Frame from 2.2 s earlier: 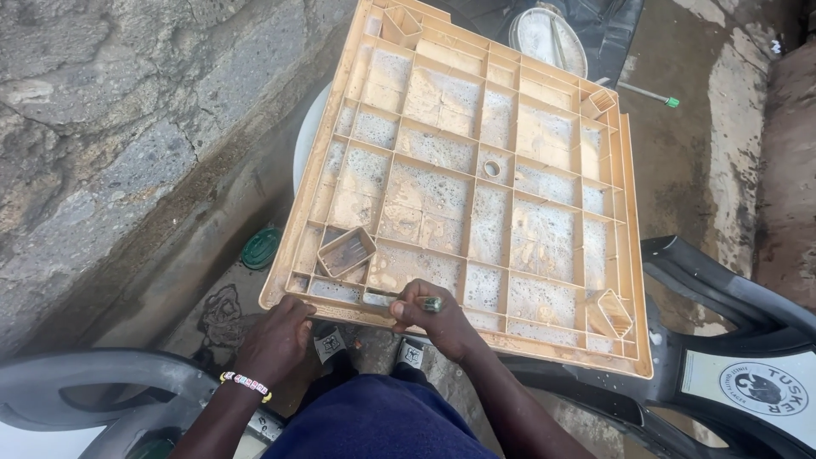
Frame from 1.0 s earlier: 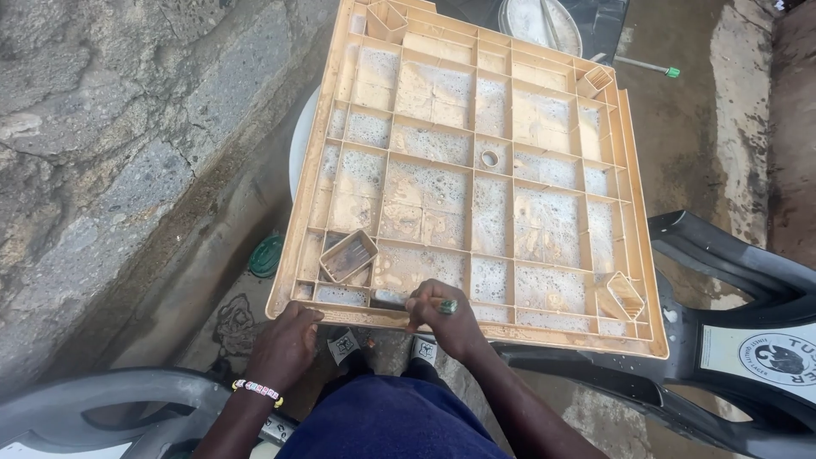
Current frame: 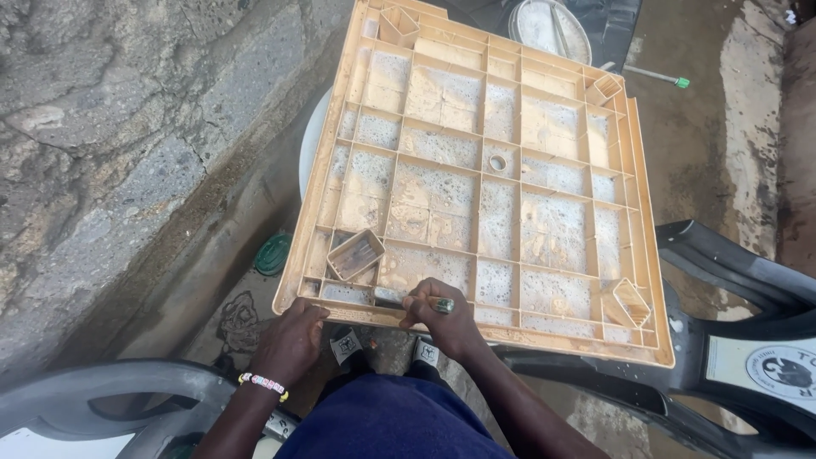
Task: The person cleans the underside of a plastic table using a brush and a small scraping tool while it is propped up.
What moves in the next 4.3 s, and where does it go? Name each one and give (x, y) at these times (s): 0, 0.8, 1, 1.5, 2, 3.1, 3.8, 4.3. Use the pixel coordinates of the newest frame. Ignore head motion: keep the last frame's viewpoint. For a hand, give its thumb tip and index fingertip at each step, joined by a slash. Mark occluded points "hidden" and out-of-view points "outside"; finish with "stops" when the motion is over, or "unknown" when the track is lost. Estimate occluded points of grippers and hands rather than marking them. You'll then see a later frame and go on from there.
wide paintbrush with green-tipped handle: (405, 300) (412, 301) (415, 308) (456, 318) (464, 315) (439, 299) (424, 296) (426, 280)
right hand: (404, 298)/(417, 310) (415, 302)/(424, 318) (407, 312)/(424, 325) (415, 340)/(429, 344) (428, 340)/(424, 326) (441, 296)/(449, 313) (428, 288)/(437, 301) (412, 241)/(426, 268)

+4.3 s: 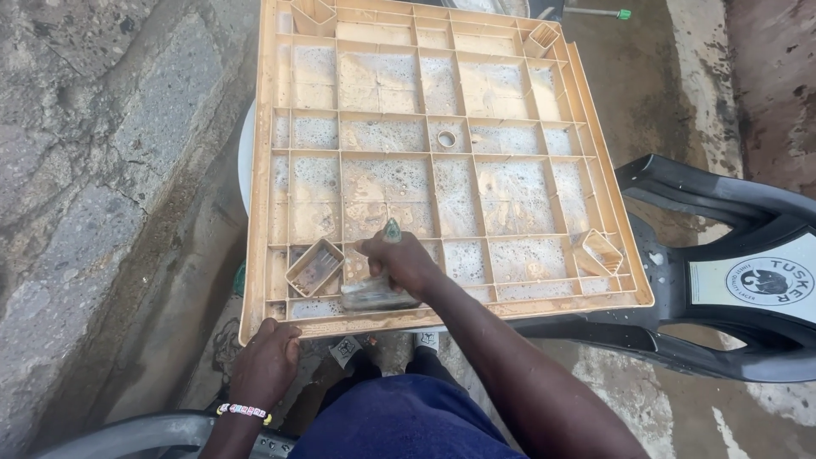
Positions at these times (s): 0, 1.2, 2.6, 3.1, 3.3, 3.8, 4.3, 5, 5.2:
wide paintbrush with green-tipped handle: (381, 280) (333, 273) (508, 284) (490, 283) (480, 289) (503, 289) (493, 289) stops
right hand: (358, 244)/(378, 268) (317, 247)/(316, 263) (499, 270)/(522, 291) (487, 266)/(500, 283) (475, 278)/(490, 294) (503, 266)/(507, 287) (483, 271)/(495, 286) (460, 289)/(471, 302) (481, 272)/(493, 292)

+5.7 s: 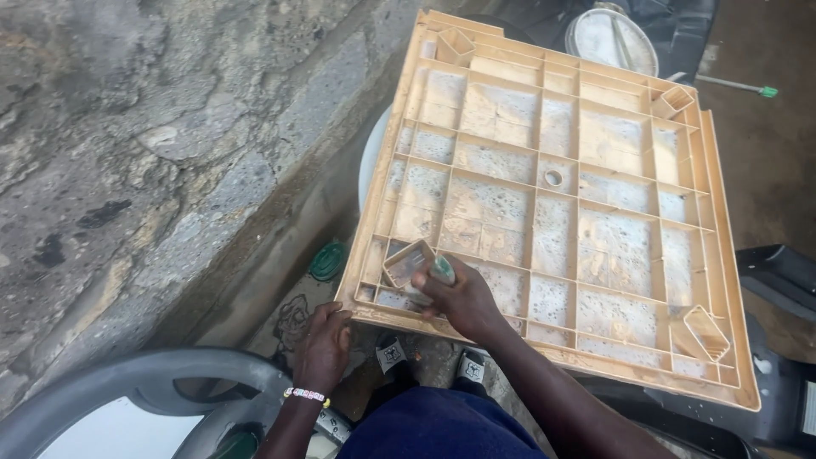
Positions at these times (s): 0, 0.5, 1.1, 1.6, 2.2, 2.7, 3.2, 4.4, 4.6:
wide paintbrush with green-tipped handle: (427, 284) (378, 286) (361, 309) (355, 322) (372, 300) (617, 356) (429, 318) (503, 218) (475, 216)
left hand: (342, 333)/(351, 315) (343, 325)/(353, 315) (329, 324)/(342, 312) (320, 317)/(329, 298) (320, 312)/(329, 295) (351, 325)/(358, 317) (352, 331)/(353, 319) (357, 325)/(358, 325) (356, 326)/(358, 326)
right hand: (414, 276)/(418, 282) (355, 270)/(364, 270) (376, 328)/(368, 321) (354, 340)/(358, 338) (360, 300)/(362, 293) (631, 364)/(625, 359) (435, 330)/(433, 329) (502, 199)/(497, 228) (481, 196)/(477, 212)

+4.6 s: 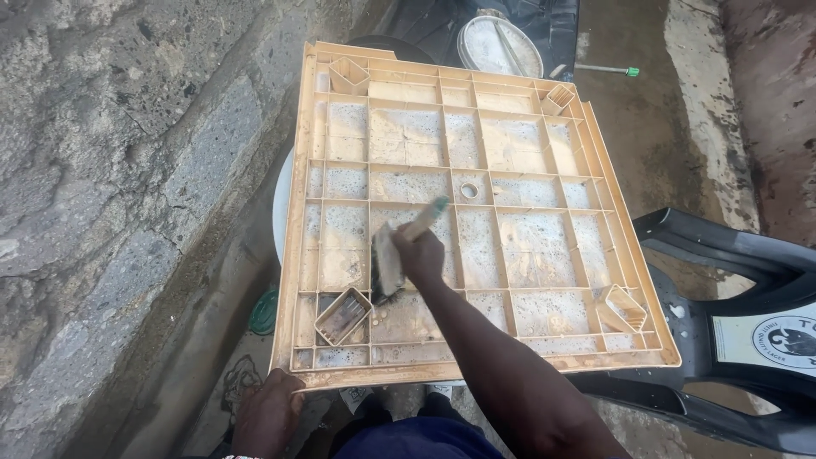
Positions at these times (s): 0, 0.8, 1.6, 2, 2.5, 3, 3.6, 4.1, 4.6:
wide paintbrush with green-tipped handle: (395, 251) (398, 245) (325, 238) (329, 241) (295, 245) (306, 247) (338, 283) (344, 302) (474, 277)
left hand: (298, 397)/(301, 395) (300, 394)/(303, 391) (301, 401)/(304, 394) (296, 401)/(302, 399) (296, 407)/(300, 405) (297, 401)/(302, 397) (303, 398)/(306, 392) (306, 397)/(310, 388) (318, 404)/(312, 385)
right hand: (397, 229)/(397, 247) (400, 238)/(403, 240) (338, 233)/(334, 225) (335, 221)/(340, 236) (306, 236)/(300, 244) (316, 229)/(322, 239) (351, 277)/(355, 270) (350, 296)/(363, 295) (500, 259)/(503, 265)

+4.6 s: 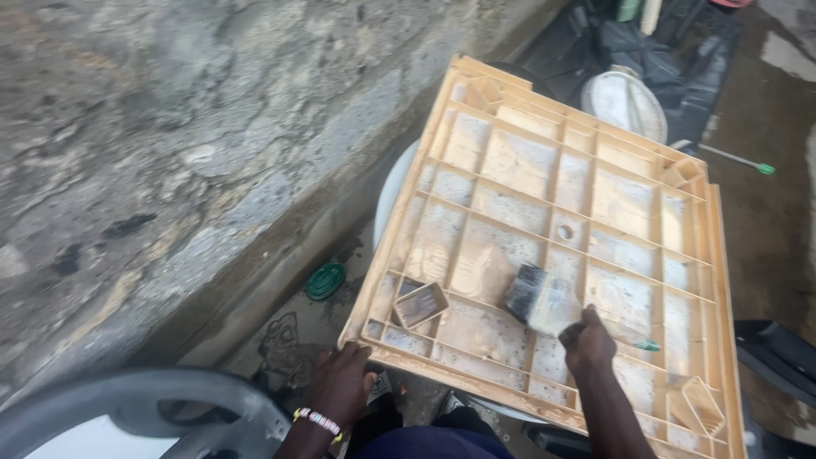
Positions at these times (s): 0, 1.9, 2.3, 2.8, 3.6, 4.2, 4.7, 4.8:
wide paintbrush with green-tipped handle: (561, 312) (614, 345) (593, 356) stops
tan square plastic tabletop: (552, 247) (524, 244) (535, 244) (550, 241) (557, 265) (546, 257) stops
left hand: (372, 375)/(372, 355) (429, 324)/(423, 308) (429, 333)/(431, 311) (513, 402)/(489, 367) outside outside outside outside
right hand: (583, 307)/(583, 313) (627, 369)/(618, 375) (721, 409)/(728, 449) unknown

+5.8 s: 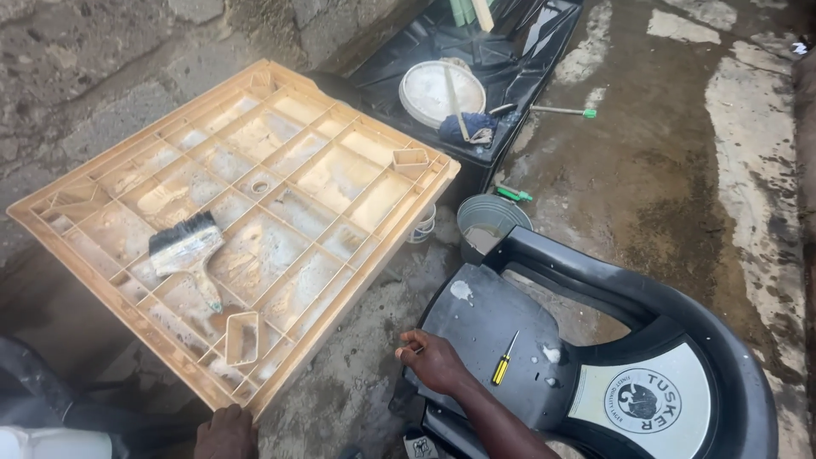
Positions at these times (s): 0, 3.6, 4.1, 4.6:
whitish rag: hidden (598, 330) (523, 380) (423, 447)
left hand: (259, 425)/(252, 421) (624, 396)/(608, 396) unknown
right hand: (398, 349)/(401, 337) (618, 304)/(570, 315) unknown

